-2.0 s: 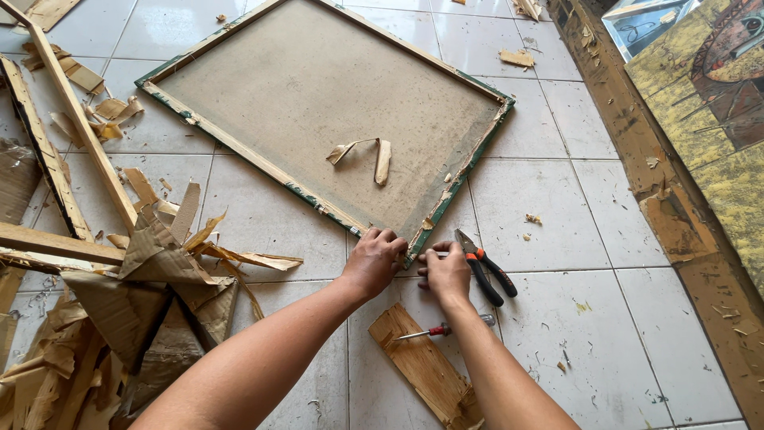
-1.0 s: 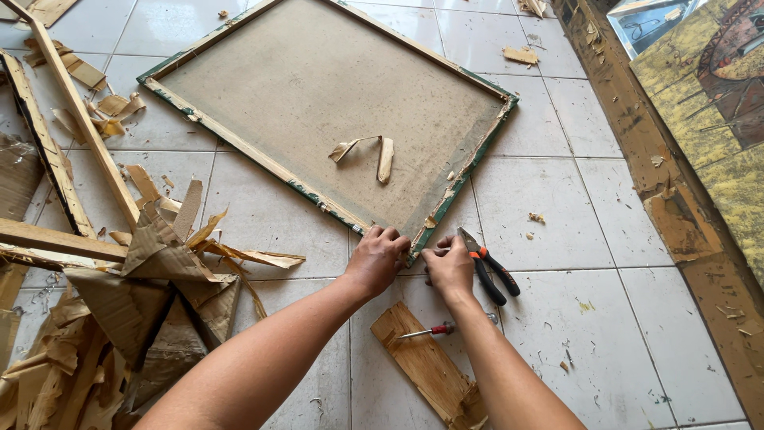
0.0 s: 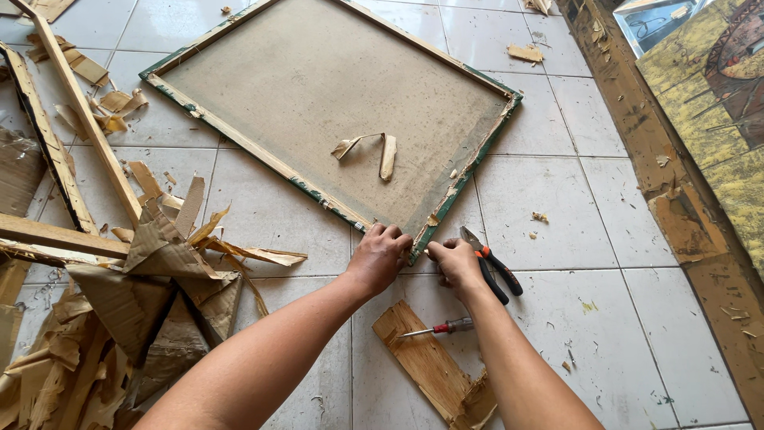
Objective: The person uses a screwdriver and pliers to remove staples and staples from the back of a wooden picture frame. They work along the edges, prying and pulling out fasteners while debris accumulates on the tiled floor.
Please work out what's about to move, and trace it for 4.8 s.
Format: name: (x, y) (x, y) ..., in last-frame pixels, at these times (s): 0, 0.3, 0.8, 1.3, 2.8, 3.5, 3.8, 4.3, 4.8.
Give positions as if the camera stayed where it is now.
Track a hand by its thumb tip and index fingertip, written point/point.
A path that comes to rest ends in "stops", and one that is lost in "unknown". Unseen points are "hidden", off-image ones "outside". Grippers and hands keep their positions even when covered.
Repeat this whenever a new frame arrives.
green-edged wooden canvas frame: (331, 102) (331, 102) (335, 101) (353, 107) (355, 84) (355, 84) (341, 83) (325, 88) (324, 89)
screwdriver with red and gray handle: (442, 328) (442, 328) (442, 328) (442, 328) (456, 262) (450, 256) (435, 261) (433, 265) (453, 264)
left hand: (403, 257)/(406, 250) (402, 259)/(406, 250) (394, 263)/(404, 247) (369, 226)/(379, 210) (429, 233)/(434, 222) (432, 235)/(435, 228) (429, 236)/(432, 224) (425, 233)/(430, 221) (432, 233)/(436, 218)
right hand: (427, 251)/(442, 246) (413, 248)/(430, 243) (424, 255)/(432, 245) (421, 256)/(424, 243) (457, 282)/(454, 253) (457, 297)/(457, 248) (430, 269)/(442, 251) (428, 263)/(442, 248) (454, 260)/(446, 260)

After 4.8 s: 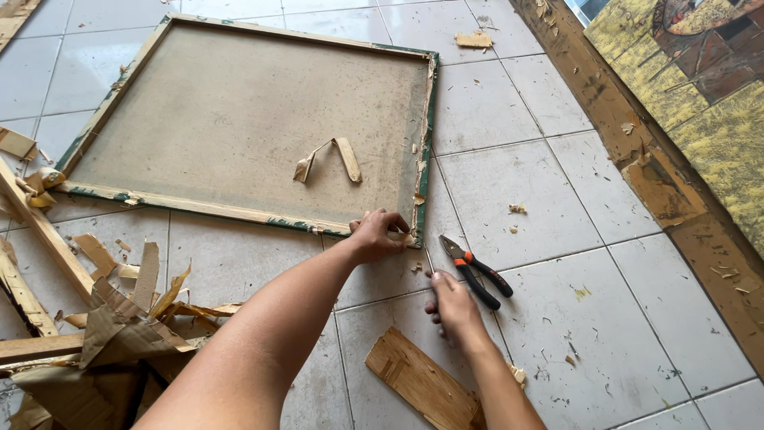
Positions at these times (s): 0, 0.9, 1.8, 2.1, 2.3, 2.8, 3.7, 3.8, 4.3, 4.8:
screwdriver with red and gray handle: (434, 277) (435, 301) (435, 301) (435, 301) hidden hidden hidden hidden hidden hidden
black and orange pliers: (472, 268) (448, 257) (463, 256) (467, 249) (475, 256) stops
right hand: (434, 275)/(427, 274) (446, 275)/(458, 272) (452, 273)/(466, 270) (445, 267)/(469, 255) (408, 250)/(416, 228) (411, 259)/(413, 226) (412, 258)/(419, 229) stops

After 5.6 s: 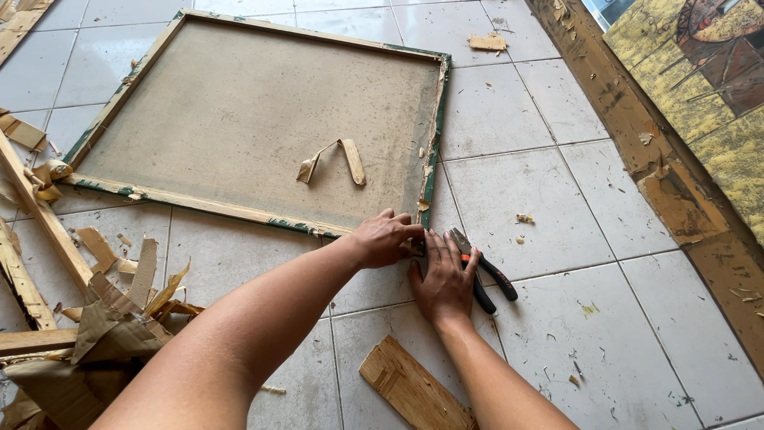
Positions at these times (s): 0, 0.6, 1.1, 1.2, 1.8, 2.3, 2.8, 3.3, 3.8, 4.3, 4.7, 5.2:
green-edged wooden canvas frame: (277, 119) (279, 120) (281, 121) (279, 120) (285, 123) (282, 125) (271, 126) (280, 123) (285, 123) (275, 129) (232, 195) (232, 195)
left hand: (410, 252)/(415, 243) (409, 251)/(405, 244) (415, 239)/(417, 239) (413, 237)/(416, 237) (409, 245)/(416, 236) (408, 248)/(406, 247) (406, 257)/(409, 252) (412, 253)/(410, 252) (408, 249)/(406, 244) (384, 257)/(390, 236) (313, 301)/(328, 279) (206, 403)/(217, 385)
right hand: (414, 265)/(424, 231) (414, 265)/(423, 231) (415, 267)/(427, 235) (414, 267)/(427, 235) (416, 265)/(423, 237) (416, 266)/(421, 236) (417, 266)/(421, 236) (420, 268)/(421, 233) (426, 262)/(426, 239) (435, 265)/(428, 246) (289, 354)/(304, 348) outside

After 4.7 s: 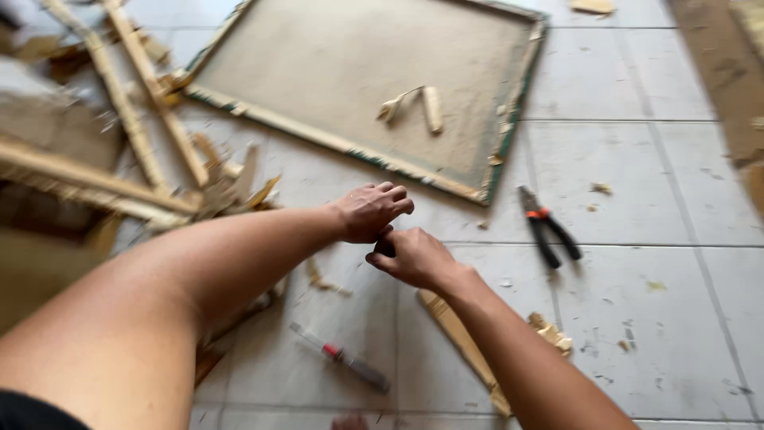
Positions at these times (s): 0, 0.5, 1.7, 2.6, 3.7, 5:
green-edged wooden canvas frame: (372, 72) (372, 72) (376, 50) (385, 48) (399, 50) (408, 47)
screwdriver with red and gray handle: (341, 357) (332, 363) (487, 255) (484, 251) (518, 207) (525, 208)
left hand: (388, 227)/(405, 209) (293, 287)/(302, 276) (471, 194)/(476, 196) (472, 197)/(477, 196) (474, 222)/(473, 205) (483, 218)/(489, 203)
right hand: (371, 258)/(380, 259) (355, 382)/(350, 352) (493, 254)/(490, 238) (493, 250)/(492, 231) (488, 220)/(509, 216) (506, 216)/(507, 213)

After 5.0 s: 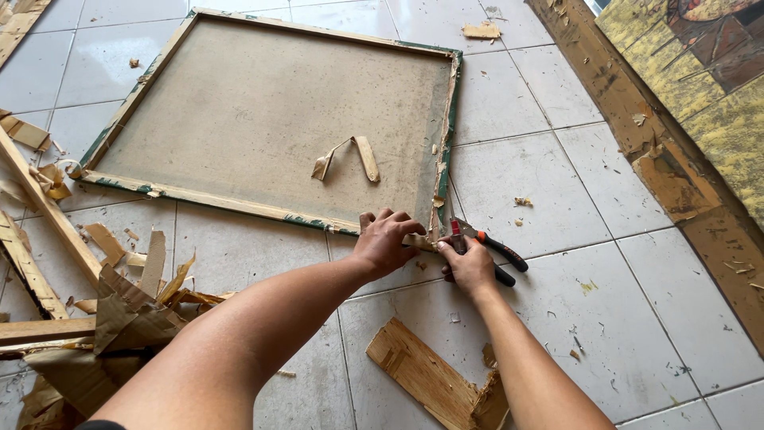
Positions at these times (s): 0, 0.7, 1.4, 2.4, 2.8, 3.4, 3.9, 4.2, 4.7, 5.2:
green-edged wooden canvas frame: (284, 118) (283, 117) (286, 118) (281, 117) (280, 117) (283, 119) (276, 124) (276, 124) (286, 122) (302, 111)
screwdriver with red and gray handle: (456, 232) (450, 267) (447, 275) (442, 280) (447, 319) stops
black and orange pliers: (488, 246) (488, 246) (488, 246) (488, 246) (483, 246) (458, 251) (450, 276) (476, 256) (460, 254) (494, 270)
left hand: (417, 253)/(420, 237) (427, 250)/(424, 245) (426, 249)/(410, 237) (421, 248)/(409, 232) (407, 245)/(407, 232) (402, 246)/(407, 231) (379, 258)/(385, 232) (342, 261)/(348, 239) (292, 266)/(296, 261) (331, 225)/(333, 215)
right hand: (439, 244)/(440, 241) (451, 275)/(448, 258) (440, 290)/(444, 287) (439, 268)/(430, 289) (472, 266)/(486, 263) (463, 269)/(479, 268) (449, 254)/(453, 280) (479, 260)/(504, 270) (471, 269)/(482, 262) (427, 250)/(420, 221)

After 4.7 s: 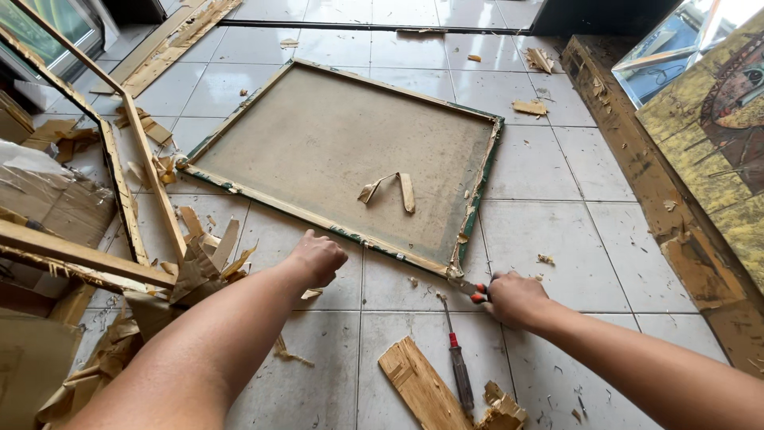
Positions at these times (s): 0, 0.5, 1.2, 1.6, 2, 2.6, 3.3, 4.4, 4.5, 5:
green-edged wooden canvas frame: (353, 155) (367, 150) (396, 170) (395, 172) (387, 170) (389, 171) (392, 179) stops
screwdriver with red and gray handle: (456, 350) (456, 350) (456, 350) (456, 350) (456, 350) (456, 350) (543, 286) (525, 286) (529, 285) (561, 285)
black and orange pliers: (477, 291) (505, 311) stops
left hand: (331, 272)/(334, 269) (370, 245)/(373, 238) (397, 265)/(405, 246) (330, 257)/(329, 246) (428, 269)/(430, 254) (447, 281)/(458, 252) (476, 290)/(476, 264) (490, 295)/(491, 262) stops
right hand: (486, 307)/(497, 304) (449, 283)/(447, 257) (521, 267)/(517, 254) (476, 265)/(472, 247) (516, 294)/(525, 298) (527, 292)/(532, 291) (548, 296)/(546, 283) (532, 302)/(527, 279) (538, 302)/(532, 279) (567, 303)/(564, 278)

